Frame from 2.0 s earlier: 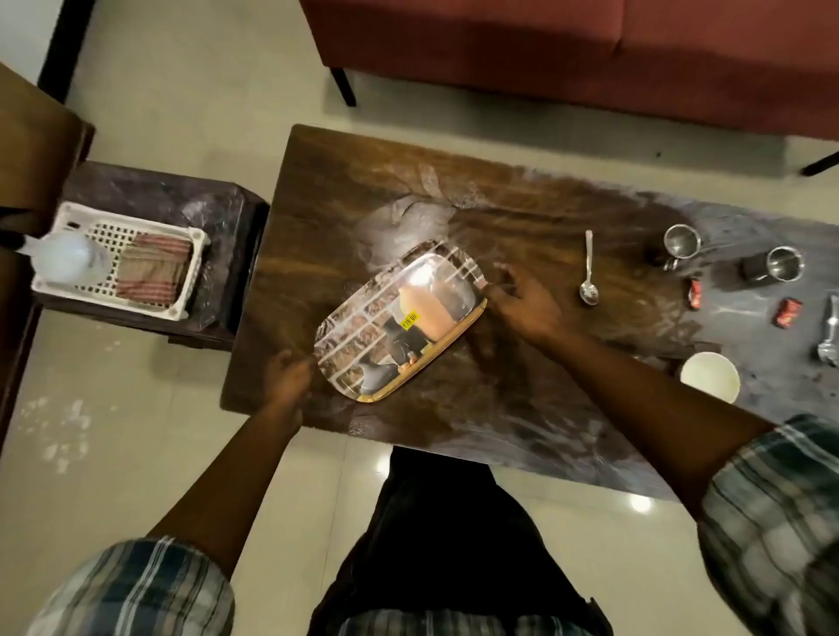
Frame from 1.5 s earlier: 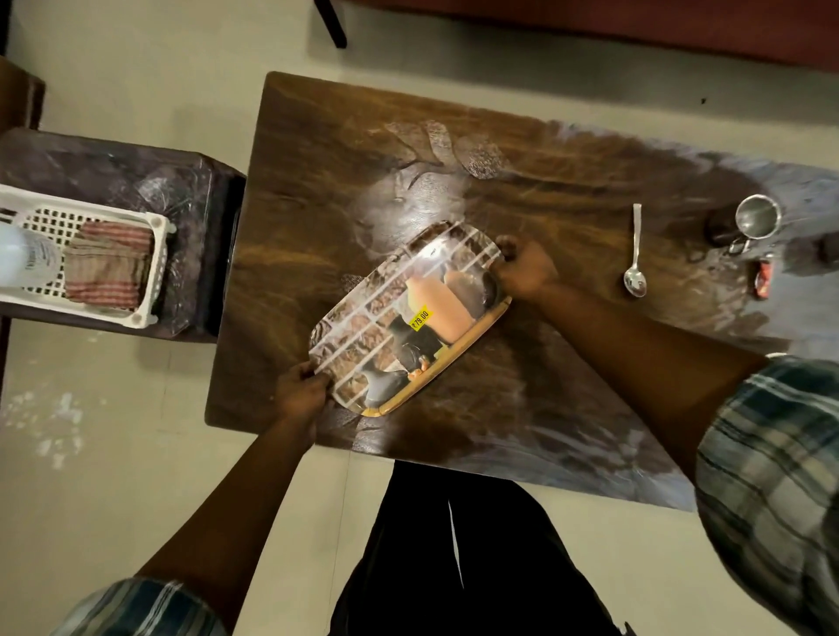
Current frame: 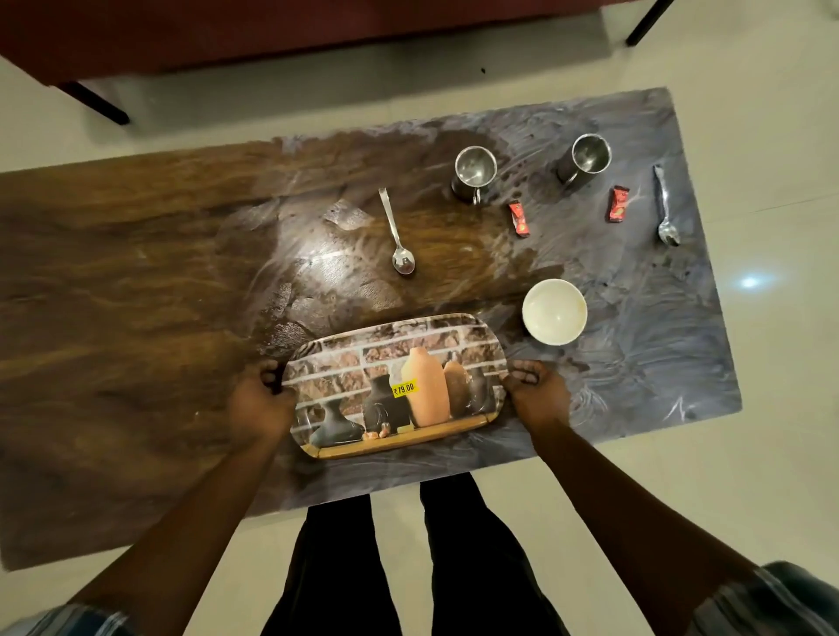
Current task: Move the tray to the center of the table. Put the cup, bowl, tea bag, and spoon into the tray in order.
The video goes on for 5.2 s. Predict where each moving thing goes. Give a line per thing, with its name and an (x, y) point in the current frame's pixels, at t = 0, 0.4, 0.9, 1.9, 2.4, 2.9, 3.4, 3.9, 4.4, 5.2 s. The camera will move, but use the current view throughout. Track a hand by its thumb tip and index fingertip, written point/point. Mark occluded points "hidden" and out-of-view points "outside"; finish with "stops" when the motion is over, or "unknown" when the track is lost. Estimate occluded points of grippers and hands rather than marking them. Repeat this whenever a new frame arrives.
steel cup: (475, 169) (475, 169) (473, 170) (325, 371) (325, 369) (327, 362) stops
steel cup: (589, 156) (589, 156) (589, 156) (589, 156) (589, 156) (589, 156) (589, 156) (582, 156) (433, 292) (375, 356)
left hand: (290, 393)/(281, 374) (379, 272)/(374, 257) (455, 187)/(450, 172) (308, 390)/(306, 370) (306, 390)/(302, 371) (358, 317)/(358, 300) (566, 164)/(554, 147) (569, 164)/(570, 153) (420, 312)/(416, 299) (367, 378)/(367, 369)
right hand: (506, 378)/(510, 370) (531, 287)/(528, 291) (491, 177)/(479, 170) (343, 375)/(339, 364) (342, 373)/(345, 360) (445, 314)/(448, 300) (613, 177)/(619, 173) (599, 167)/(587, 156) (455, 298)/(445, 284) (389, 352)/(389, 338)

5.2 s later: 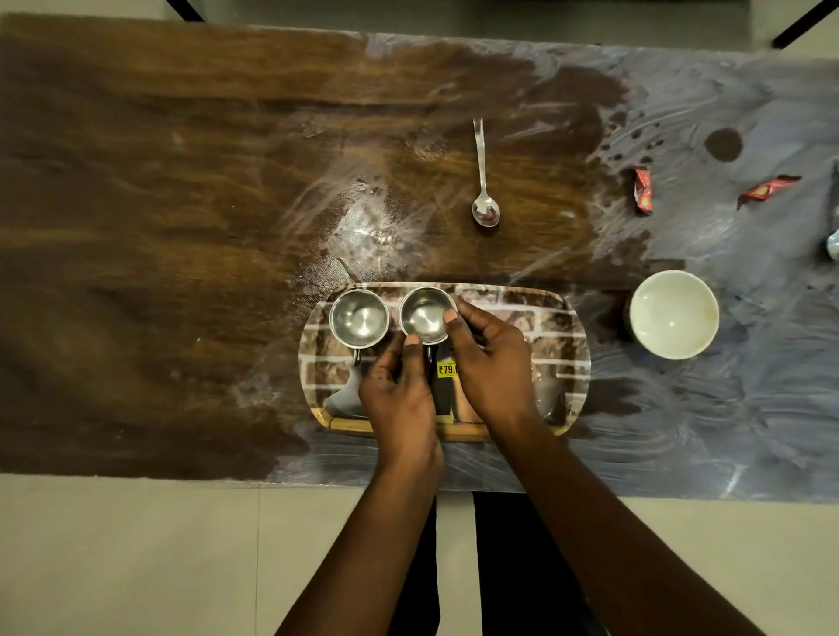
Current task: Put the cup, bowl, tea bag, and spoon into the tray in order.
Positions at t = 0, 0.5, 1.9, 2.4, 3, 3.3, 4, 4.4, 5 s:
white bowl: (674, 315) (674, 315) (397, 430) (394, 404) (397, 397) stops
red tea sachet: (642, 189) (642, 189) (642, 189) (642, 189) (642, 189) (642, 189) (643, 188) (644, 202) (499, 320)
left hand: (413, 340)/(414, 331) (477, 373)/(473, 353) (349, 415)/(354, 399) (354, 394)/(355, 377) (338, 396)/(328, 374) (453, 292)/(463, 265) (651, 180)/(637, 163) (640, 212)/(640, 181) (503, 342)/(508, 350)
right hand: (449, 313)/(449, 298) (544, 322)/(544, 300) (432, 425)/(423, 416) (428, 403)/(416, 395) (448, 391)/(450, 375) (579, 335)/(577, 325) (684, 201)/(673, 197) (649, 201)/(646, 197) (511, 298)/(511, 303)

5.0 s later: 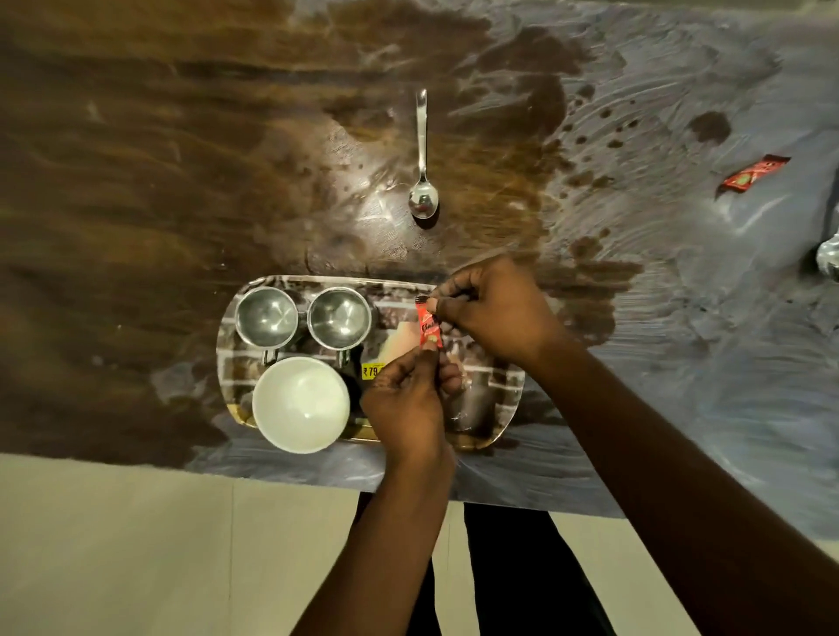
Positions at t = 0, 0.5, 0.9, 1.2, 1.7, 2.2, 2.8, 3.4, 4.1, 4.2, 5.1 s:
red tea sachet: (754, 173) (754, 173) (754, 173) (754, 173) (753, 176) (630, 245) (459, 337) stops
steel spoon: (422, 157) (422, 157) (422, 157) (422, 157) (422, 157) (422, 157) (422, 157) (422, 157) (422, 157) (423, 153) (444, 383)
left hand: (431, 348)/(440, 355) (419, 348)/(427, 363) (459, 362)/(441, 376) (602, 270)/(598, 261) (739, 197)/(736, 183) (637, 268)/(632, 269) (462, 359)/(469, 367) (470, 365)/(469, 371) (401, 174)/(399, 161) (402, 161)/(396, 147) (422, 376)/(431, 379)
right hand: (439, 302)/(439, 307) (440, 309)/(434, 319) (483, 291)/(484, 296) (710, 244)/(706, 245) (773, 156)/(776, 169) (649, 228)/(650, 231) (480, 321)/(476, 330) (484, 323)/(482, 331) (419, 212)/(436, 224) (413, 213)/(430, 224) (506, 395)/(511, 395)

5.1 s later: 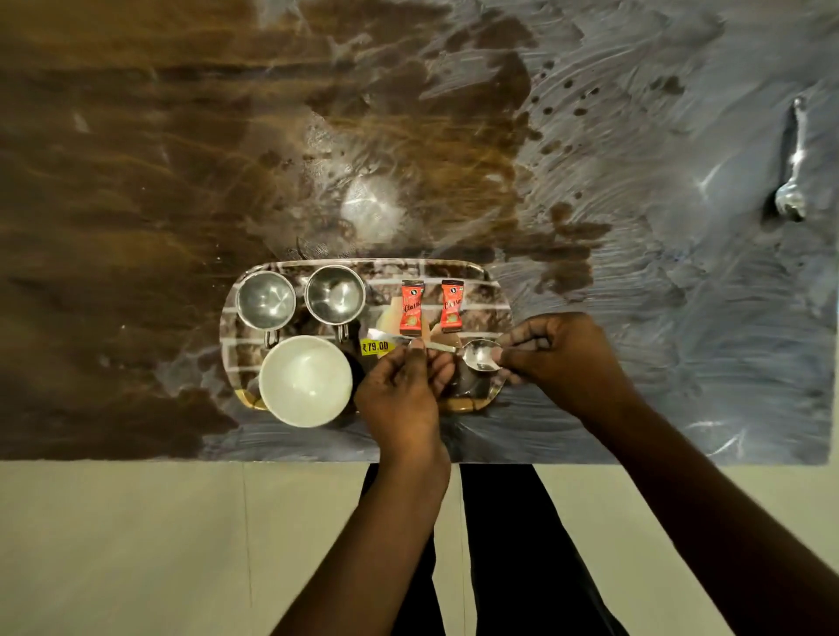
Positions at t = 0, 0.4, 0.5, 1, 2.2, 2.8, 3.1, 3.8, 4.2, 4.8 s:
steel spoon: (796, 161) (796, 161) (796, 161) (796, 161) (812, 156) (660, 203) (482, 370) (430, 389) (429, 390) (421, 399)
left hand: (418, 344)/(426, 346) (413, 353)/(420, 354) (413, 354)/(419, 354) (413, 352)/(418, 355) (778, 155)/(786, 150) (644, 207)/(641, 213) (470, 374)/(472, 370) (414, 386)/(424, 393) (407, 393)/(414, 399) (202, 339)/(203, 327)
right hand: (499, 354)/(503, 353) (488, 343)/(488, 341) (489, 343)/(486, 340) (487, 345)/(486, 342) (803, 205)/(781, 219) (686, 259)/(680, 255) (540, 382)/(545, 384) (485, 383)/(488, 383) (486, 378)/(491, 379) (510, 326)/(507, 317)

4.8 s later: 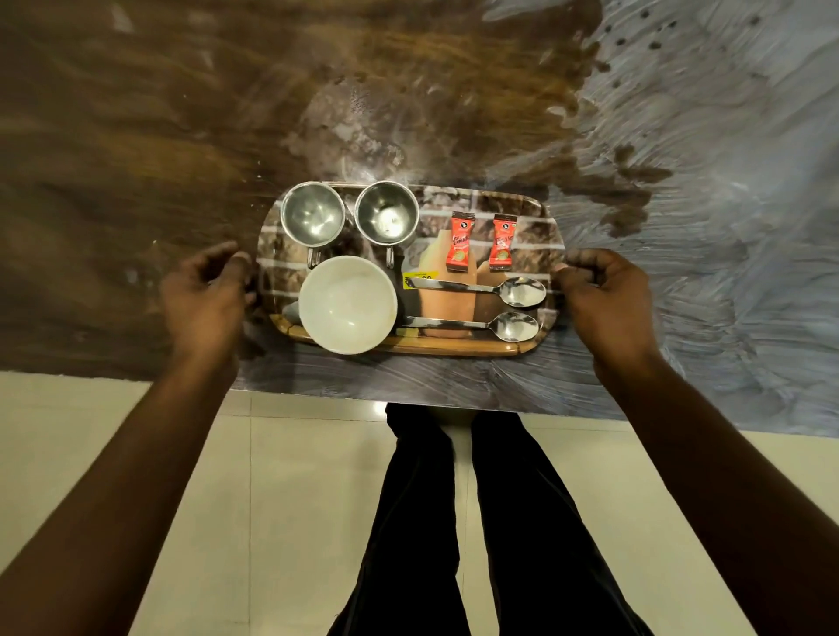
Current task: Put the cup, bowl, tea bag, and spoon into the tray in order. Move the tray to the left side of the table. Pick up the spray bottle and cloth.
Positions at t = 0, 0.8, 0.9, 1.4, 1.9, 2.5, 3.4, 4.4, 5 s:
brick-patterned serving tray: (410, 270) (370, 271) (328, 280) outside outside outside outside outside outside
left hand: (240, 257)/(240, 245) (144, 290)/(148, 269) (58, 324)/(67, 291) outside outside outside outside outside outside
right hand: (563, 269)/(560, 259) (596, 242)/(580, 229) (609, 225)/(597, 205) unknown

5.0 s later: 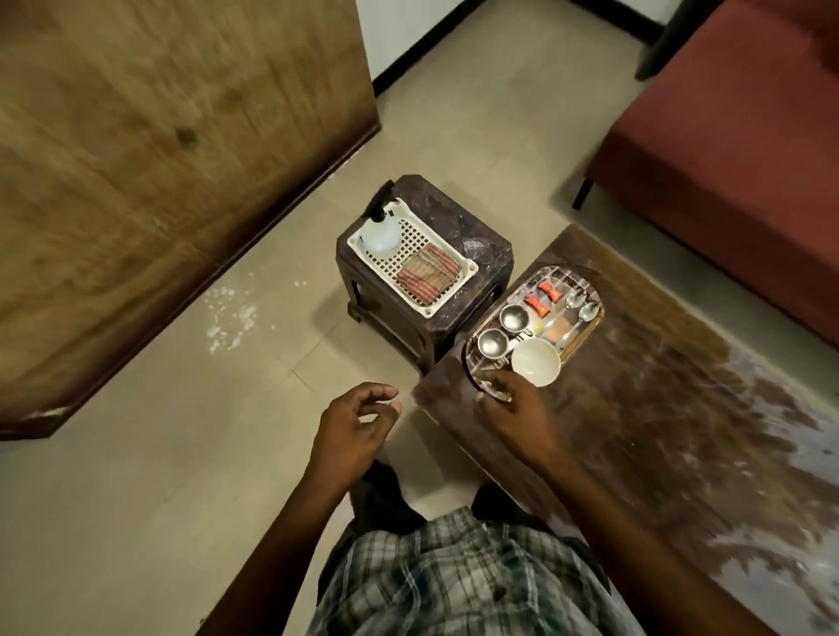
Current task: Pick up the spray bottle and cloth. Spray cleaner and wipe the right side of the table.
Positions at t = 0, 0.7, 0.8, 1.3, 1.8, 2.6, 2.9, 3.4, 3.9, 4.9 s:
white spray bottle with black trigger: (380, 232) (380, 232) (380, 232) (380, 232) (386, 230) (357, 199) (384, 227) (436, 456) outside outside
red checked cloth: (427, 274) (427, 274) (427, 274) (427, 274) (428, 268) (447, 240) (476, 306) outside outside outside
left hand: (388, 400)/(390, 392) (335, 256)/(338, 237) (341, 248)/(342, 229) (352, 241)/(356, 196) (385, 229)/(399, 203) (384, 169)/(383, 168) (420, 199)/(418, 198) (533, 505)/(522, 508) outside outside
right hand: (473, 394)/(469, 375) (401, 289)/(425, 278) (398, 282)/(422, 278) (412, 273)/(431, 281) (415, 265)/(440, 281) (433, 238)/(448, 239) (476, 296)/(500, 297) outside outside outside

